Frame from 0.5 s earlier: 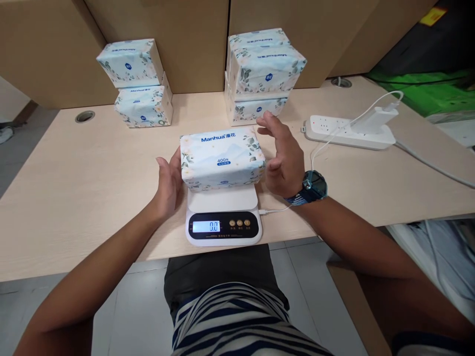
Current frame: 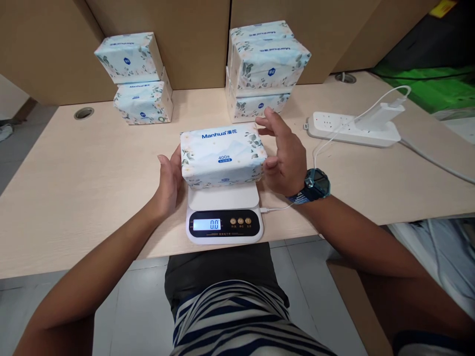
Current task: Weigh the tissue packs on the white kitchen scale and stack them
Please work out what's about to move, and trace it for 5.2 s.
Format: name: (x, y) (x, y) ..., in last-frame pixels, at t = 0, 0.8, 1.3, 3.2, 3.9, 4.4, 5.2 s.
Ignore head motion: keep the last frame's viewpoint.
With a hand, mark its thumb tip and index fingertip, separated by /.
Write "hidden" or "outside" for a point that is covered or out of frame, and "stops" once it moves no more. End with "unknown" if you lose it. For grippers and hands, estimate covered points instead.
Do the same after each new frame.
Manhua floral tissue pack: (223, 156) (223, 156) (217, 171) (120, 84) (125, 75) stops
Manhua floral tissue pack: (272, 63) (272, 63) (272, 63) (272, 63) (272, 63) (252, 23) (226, 161)
left hand: (156, 148)/(200, 139) (162, 178)/(167, 128) (212, 208)/(173, 129) (107, 90)/(109, 89) (175, 45)/(189, 59) unknown
right hand: (267, 167)/(261, 108) (266, 175)/(263, 102) (233, 202)/(254, 118) (116, 49)/(134, 66) (291, 51)/(303, 40) (352, 3)/(284, 13) (274, 132)/(249, 117)

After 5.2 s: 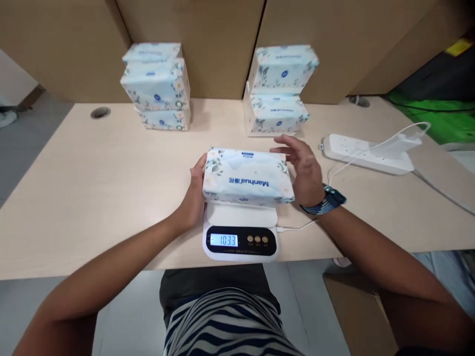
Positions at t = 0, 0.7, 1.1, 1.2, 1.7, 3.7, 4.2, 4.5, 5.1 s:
Manhua floral tissue pack: (247, 176) (239, 177) (247, 178) (248, 178) (251, 179) hidden (254, 180) (254, 186) (254, 186)
right hand: (305, 157)/(274, 136) (262, 162)/(261, 149) (266, 165)/(262, 149) (266, 165)/(263, 149) stops

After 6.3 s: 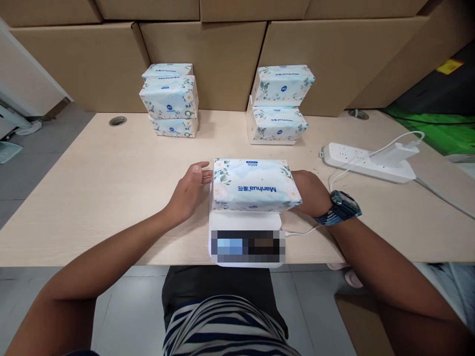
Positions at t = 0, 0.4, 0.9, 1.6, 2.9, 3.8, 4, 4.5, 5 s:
Manhua floral tissue pack: (255, 184) (255, 184) (255, 184) (255, 184) (157, 145) (160, 143) (161, 143) (161, 135) (161, 135)
Manhua floral tissue pack: (278, 126) (278, 126) (278, 126) (278, 126) (278, 126) (278, 126) (278, 126) (278, 126) (283, 90)
left hand: (196, 162)/(210, 165) (193, 160)/(205, 159) (194, 158)/(205, 159) (169, 147)/(187, 149) (120, 146)/(142, 145) (136, 154)/(143, 145) (136, 153)/(142, 146) (173, 136)/(176, 121) (263, 73)/(262, 75)
right hand: (275, 191)/(276, 192) (279, 183)/(283, 190) (278, 187)/(280, 188) (290, 164)/(285, 165) (155, 154)/(149, 138) (158, 152)/(156, 140) (158, 154)/(151, 136) (292, 115)/(294, 107) (375, 76)/(317, 88)

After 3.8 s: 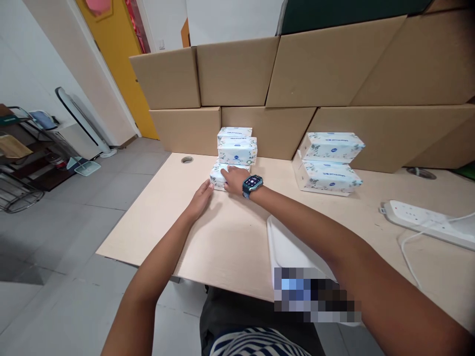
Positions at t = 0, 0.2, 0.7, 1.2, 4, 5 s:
Manhua floral tissue pack: (330, 178) (330, 178) (330, 178) (348, 152) (326, 229) (326, 229)
left hand: (214, 184)/(213, 177) (213, 183)/(212, 177) (258, 178)/(253, 166) (338, 145)/(330, 140) (261, 195)/(268, 186) (252, 196)/(248, 179)
right hand: (226, 183)/(223, 174) (226, 185)/(221, 171) (355, 168)/(356, 161) (451, 160)/(387, 155) (390, 215)/(338, 205) unknown

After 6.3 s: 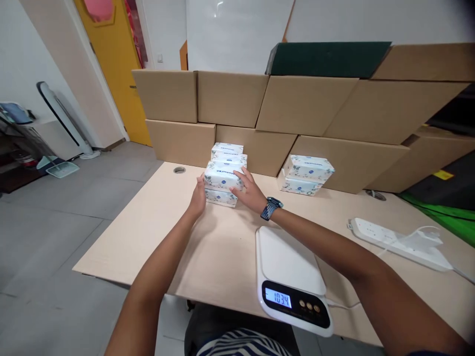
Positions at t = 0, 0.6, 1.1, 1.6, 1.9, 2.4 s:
Manhua floral tissue pack: (309, 168) (309, 168) (309, 168) (308, 153) (317, 172) (295, 235)
left hand: (197, 173)/(211, 169) (198, 176)/(212, 171) (262, 180)/(254, 152) (313, 136)/(305, 140) (320, 216)/(307, 167) (261, 233)/(265, 223)
right hand: (227, 187)/(230, 172) (235, 198)/(234, 173) (300, 182)/(300, 178) (330, 148)/(326, 144) (327, 215)/(356, 179) (354, 253)/(329, 230)

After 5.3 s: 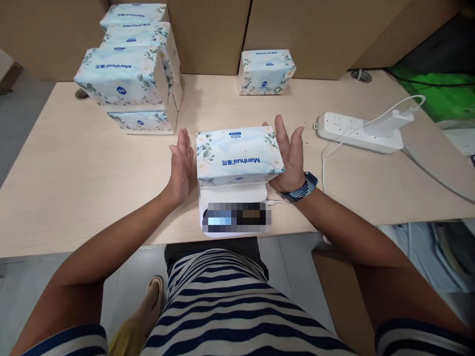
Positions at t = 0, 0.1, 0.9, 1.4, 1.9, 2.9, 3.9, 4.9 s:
Manhua floral tissue pack: (239, 156) (239, 156) (239, 156) (239, 156) (239, 156) (239, 156) (233, 162) (141, 148)
right hand: (300, 129)/(269, 111) (308, 128)/(282, 105) (311, 135)/(291, 101) (312, 135)/(295, 102) (312, 134)/(294, 101) (314, 139)/(314, 106) (216, 200)/(308, 102) (156, 158)/(153, 145)

